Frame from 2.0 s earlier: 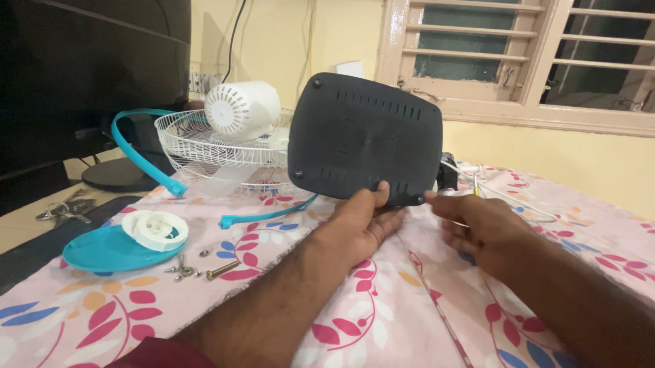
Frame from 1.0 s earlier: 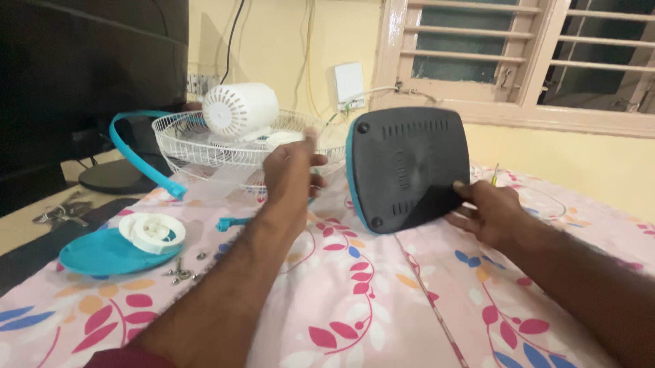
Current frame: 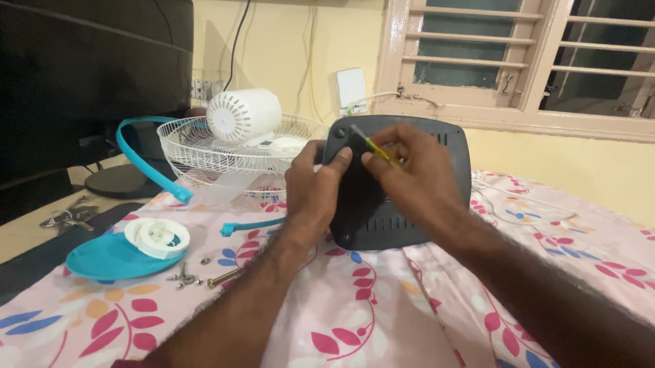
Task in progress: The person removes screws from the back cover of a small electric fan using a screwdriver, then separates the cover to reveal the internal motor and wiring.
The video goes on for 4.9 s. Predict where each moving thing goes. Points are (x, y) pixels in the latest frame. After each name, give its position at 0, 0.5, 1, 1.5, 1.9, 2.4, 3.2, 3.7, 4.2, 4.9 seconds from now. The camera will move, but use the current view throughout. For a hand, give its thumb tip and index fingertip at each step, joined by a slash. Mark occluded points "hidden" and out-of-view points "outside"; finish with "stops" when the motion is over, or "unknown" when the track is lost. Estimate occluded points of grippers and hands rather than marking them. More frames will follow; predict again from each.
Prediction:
yellow screwdriver: (381, 152) (383, 149) (386, 164) (383, 154) (381, 148) hidden hidden hidden (363, 144) hidden
left hand: (347, 150)/(335, 145) (341, 150)/(328, 125) (332, 144)/(323, 127) (332, 146)/(325, 130) (332, 147)/(326, 134) (330, 150)/(323, 138) (335, 153)/(324, 139) (338, 151)/(325, 136) (340, 149)/(328, 137) (348, 140)/(337, 133)
right hand: (368, 156)/(376, 144) (378, 145)/(379, 140) (376, 161)/(386, 158) (369, 146)/(377, 144) (360, 136)/(371, 138) (337, 133)/(365, 141) (343, 125)/(370, 131) (346, 146)/(367, 143) (362, 120)/(363, 147) (479, 187)/(482, 206)

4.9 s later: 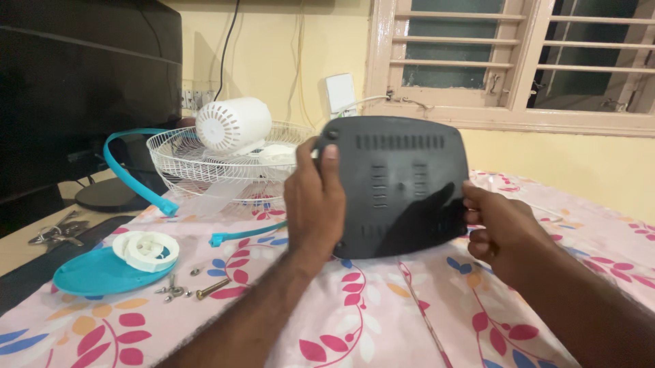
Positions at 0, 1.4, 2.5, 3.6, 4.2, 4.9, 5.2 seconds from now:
teal fan base with black bottom cover: (393, 187) (497, 175) (543, 197) stops
grey metal fan motor: hidden (418, 173) (418, 173) (418, 173) (407, 182) (395, 196) (394, 195)
left hand: (332, 145)/(321, 138) (357, 213)/(340, 177) (401, 241)/(388, 212) (394, 244)/(408, 228) (384, 228)/(386, 221) (356, 187)/(354, 206) (380, 225)/(355, 208)
right hand: (465, 186)/(468, 205) (488, 208)/(522, 184) (441, 234)/(454, 236) (415, 201)/(417, 201) (414, 188)/(414, 182) (432, 194)/(413, 189) (413, 193)/(410, 194)

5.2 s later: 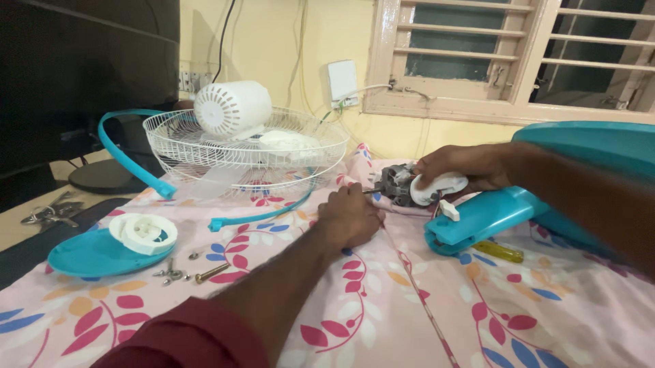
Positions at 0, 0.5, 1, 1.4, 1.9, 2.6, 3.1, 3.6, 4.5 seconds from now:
teal fan base with black bottom cover: (573, 194) (573, 194) (573, 194) (573, 194) (573, 194) (573, 194) (573, 194) (594, 191) (571, 189)
grey metal fan motor: (402, 184) (402, 175) (402, 177) (401, 179) (377, 189) (379, 200) (383, 201) (382, 199) (349, 197)
left hand: (381, 215)/(357, 197) (380, 215)/(346, 184) (374, 217)/(358, 202) (372, 218)/(363, 213) (332, 165)/(347, 186) (373, 198)/(364, 189) (383, 178)/(374, 200) (384, 184)/(379, 193) (348, 186)/(336, 188)
right hand: (417, 184)/(413, 185) (402, 196)/(413, 190) (407, 189)/(423, 183) (406, 179)/(421, 178) (405, 185)/(405, 182) (426, 206)/(403, 193) (430, 188)/(430, 180) (530, 225)/(524, 181) (481, 181)/(486, 193)

